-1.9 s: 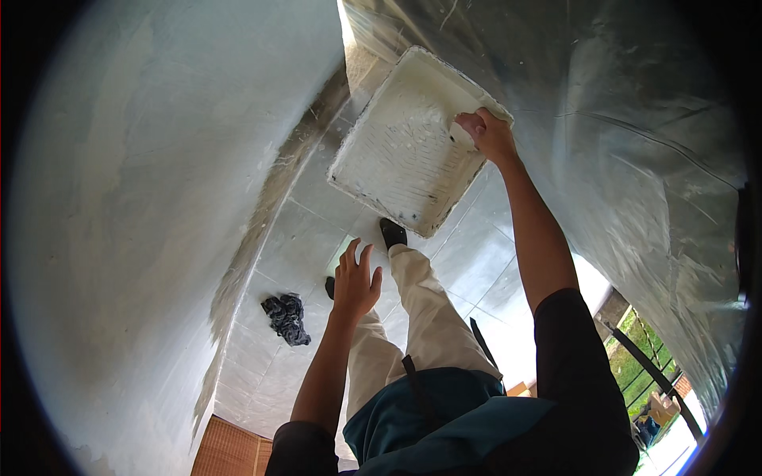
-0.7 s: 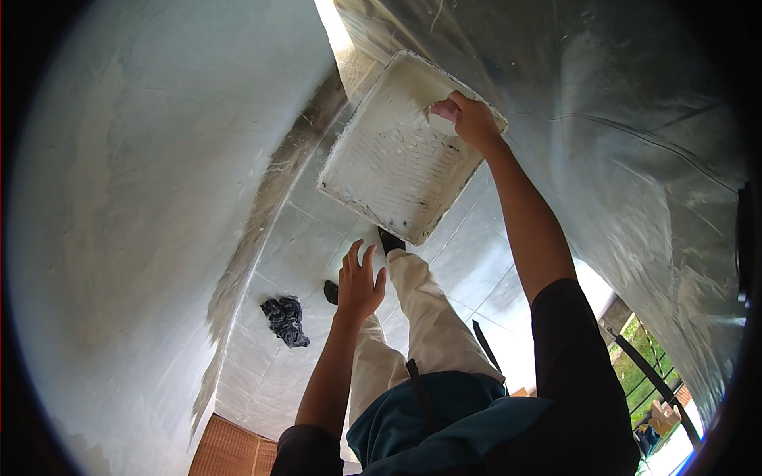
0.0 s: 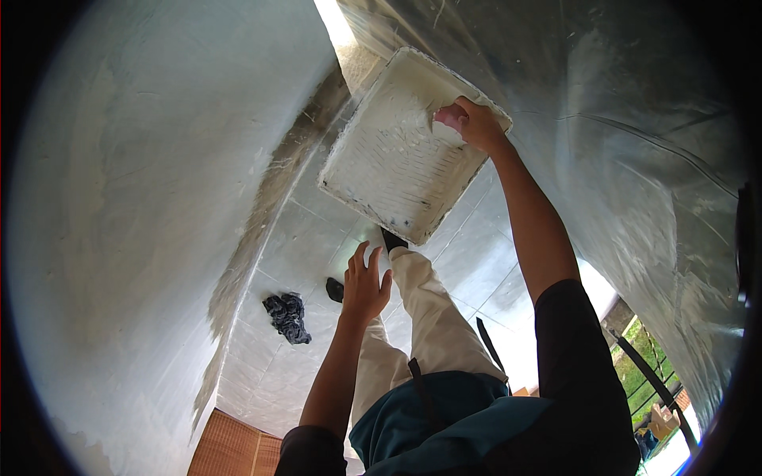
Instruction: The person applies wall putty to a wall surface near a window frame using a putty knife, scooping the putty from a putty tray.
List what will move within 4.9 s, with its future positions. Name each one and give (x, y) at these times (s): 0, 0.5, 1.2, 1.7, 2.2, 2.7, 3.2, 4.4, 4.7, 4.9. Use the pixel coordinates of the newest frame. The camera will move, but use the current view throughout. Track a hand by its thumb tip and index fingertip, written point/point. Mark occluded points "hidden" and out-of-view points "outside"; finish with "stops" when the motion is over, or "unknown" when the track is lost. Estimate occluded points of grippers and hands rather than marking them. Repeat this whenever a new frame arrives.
red putty knife: (450, 121) (430, 154) (246, 243) (131, 349) (106, 388) (114, 418) (105, 407) (86, 399) (84, 389) (69, 382)
left hand: (389, 273)/(378, 248) (369, 281)/(356, 257) (252, 332)/(226, 318) (175, 389)/(147, 390) (151, 410)/(125, 418) (156, 413)/(130, 418) (137, 404)/(116, 410) (138, 381)/(110, 387) (139, 375)/(108, 376) (140, 375)/(109, 374)
right hand: (461, 116)/(454, 105) (438, 148)/(434, 132) (252, 240)/(239, 218) (139, 357)/(120, 333) (112, 394)/(93, 376) (125, 426)/(107, 409) (131, 408)/(111, 415) (90, 394)/(83, 403) (86, 382)/(77, 389) (78, 380)/(67, 385)

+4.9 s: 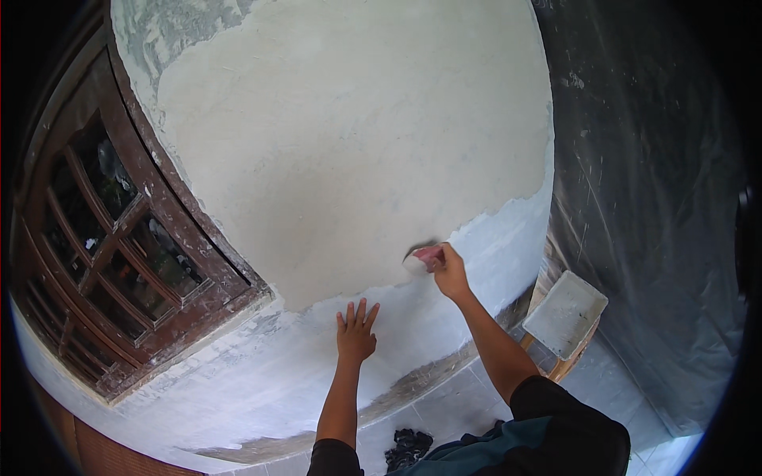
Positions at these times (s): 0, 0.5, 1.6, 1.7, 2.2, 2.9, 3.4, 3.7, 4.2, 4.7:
red putty knife: (425, 257) (421, 262) (414, 270) (417, 264) (449, 256) (433, 255) (453, 254) (441, 257) (448, 258) (413, 273)
right hand: (433, 263)/(430, 254) (432, 261)/(430, 251) (430, 268)/(428, 257) (427, 267)/(424, 256) (453, 259)/(455, 248) (439, 257)/(440, 248) (458, 256)/(461, 247) (448, 257)/(448, 248) (452, 259)/(454, 251) (420, 272)/(420, 262)

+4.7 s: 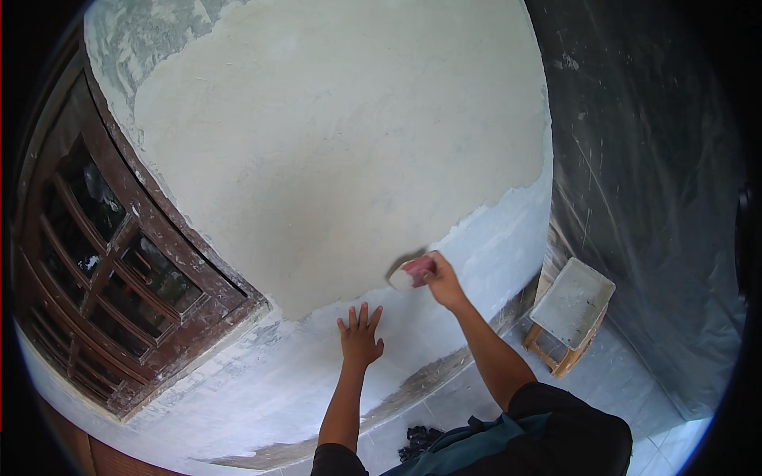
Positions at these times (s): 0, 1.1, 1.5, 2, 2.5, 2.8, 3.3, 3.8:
red putty knife: (413, 271) (434, 266) (428, 258) (415, 259) (465, 273) (456, 279) (481, 323) (505, 333)
right hand: (421, 270)/(420, 260) (441, 265)/(441, 256) (436, 259)/(435, 249) (425, 260)/(422, 251) (472, 272)/(473, 266) (464, 280)/(465, 273) (487, 323)/(489, 316) (509, 333)/(509, 325)

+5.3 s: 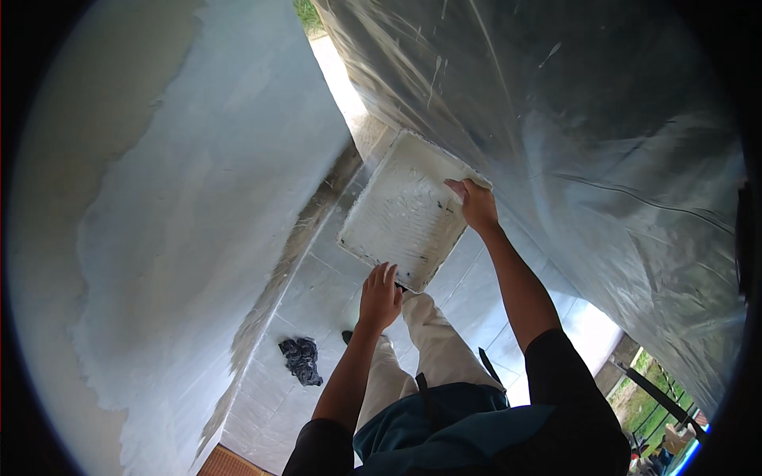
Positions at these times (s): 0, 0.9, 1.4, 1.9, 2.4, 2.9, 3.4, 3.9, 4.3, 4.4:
red putty knife: (456, 189) (451, 195) (453, 198) (427, 213) (411, 241) (351, 253) (237, 322) (166, 364) (139, 382) (137, 379)
right hand: (464, 191)/(459, 186) (456, 194)/(457, 191) (459, 194)/(459, 194) (436, 207)/(434, 205) (417, 233)/(416, 228) (358, 248)/(351, 239) (246, 328)/(236, 304) (183, 370)/(178, 368) (163, 389)/(161, 396) (163, 387)/(160, 395)

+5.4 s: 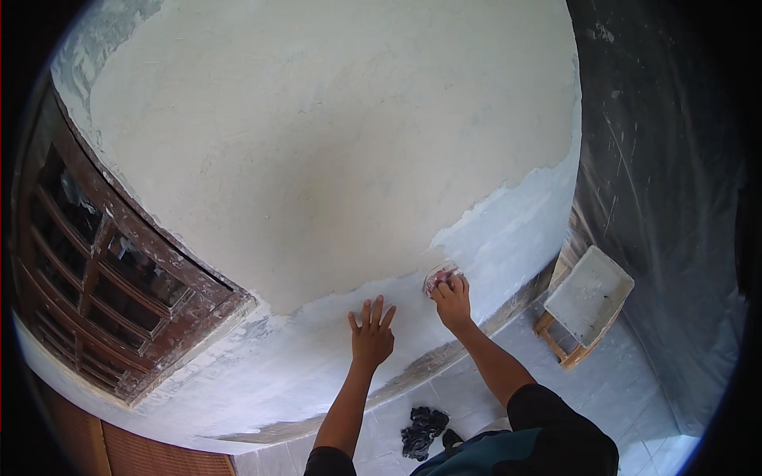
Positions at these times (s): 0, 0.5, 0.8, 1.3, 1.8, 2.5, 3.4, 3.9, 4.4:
red putty knife: (439, 280) (450, 271) (443, 239) (458, 223) (439, 239) (455, 226) (451, 251) (465, 224) (444, 237)
left hand: (388, 330)/(391, 308) (395, 322)/(405, 296) (395, 323)/(404, 290) (396, 323)/(402, 291) (400, 325)/(401, 291) stops
right hand: (435, 295)/(434, 291) (463, 273)/(461, 268) (455, 238)/(452, 226) (465, 222)/(472, 207) (452, 238)/(453, 223) (463, 227)/(469, 213) (463, 250)/(469, 235) (468, 228)/(475, 214) (455, 238)/(456, 225)

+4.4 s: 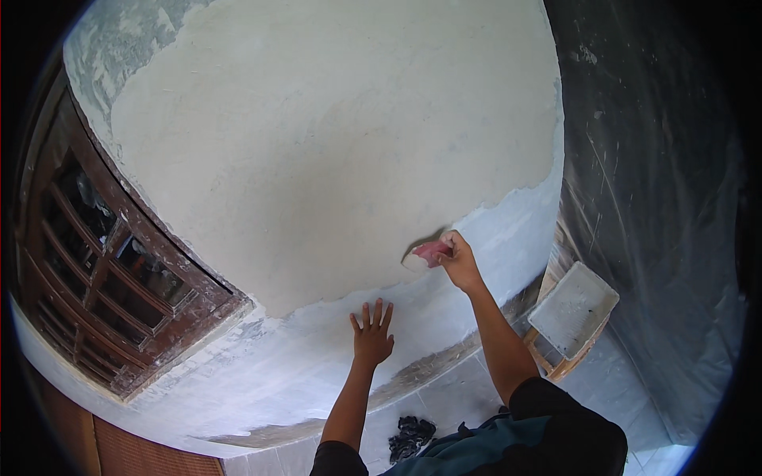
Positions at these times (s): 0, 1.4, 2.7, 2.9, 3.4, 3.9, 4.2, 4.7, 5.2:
red putty knife: (427, 253) (438, 257) (449, 243) (442, 245) (452, 243) (450, 242) (434, 251) (454, 247) (440, 247)
right hand: (438, 254)/(439, 242) (448, 259)/(451, 247) (454, 247)/(461, 235) (450, 249)/(455, 238) (457, 246)/(465, 236) (453, 247)/(461, 236) (443, 252)/(448, 242) (459, 249)/(465, 238) (447, 249)/(451, 237)

